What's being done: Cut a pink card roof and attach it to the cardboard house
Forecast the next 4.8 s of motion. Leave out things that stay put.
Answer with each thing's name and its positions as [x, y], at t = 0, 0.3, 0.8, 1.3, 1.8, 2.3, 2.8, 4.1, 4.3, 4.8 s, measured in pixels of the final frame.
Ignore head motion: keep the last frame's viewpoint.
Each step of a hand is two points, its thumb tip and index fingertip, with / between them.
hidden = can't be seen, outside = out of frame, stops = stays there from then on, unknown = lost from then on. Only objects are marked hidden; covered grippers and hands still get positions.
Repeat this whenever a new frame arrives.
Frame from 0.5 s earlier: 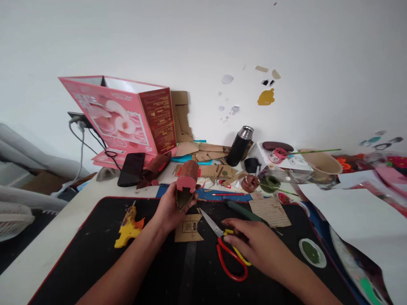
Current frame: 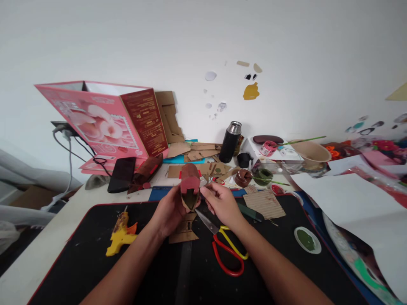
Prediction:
cardboard boat-shaped house with reddish roof: [190, 186] [195, 188] [194, 187] [193, 186] [194, 187] [194, 188] [193, 187] [200, 196] [204, 188] [206, 185]
right hand: [200, 187]/[201, 196] [202, 190]/[203, 199] [205, 193]/[204, 198] [201, 202]/[193, 196] [199, 204]/[192, 196] [199, 205]/[191, 197] [201, 203]/[192, 201] [225, 178]/[227, 189] [230, 176]/[232, 187] [232, 176]/[234, 187]

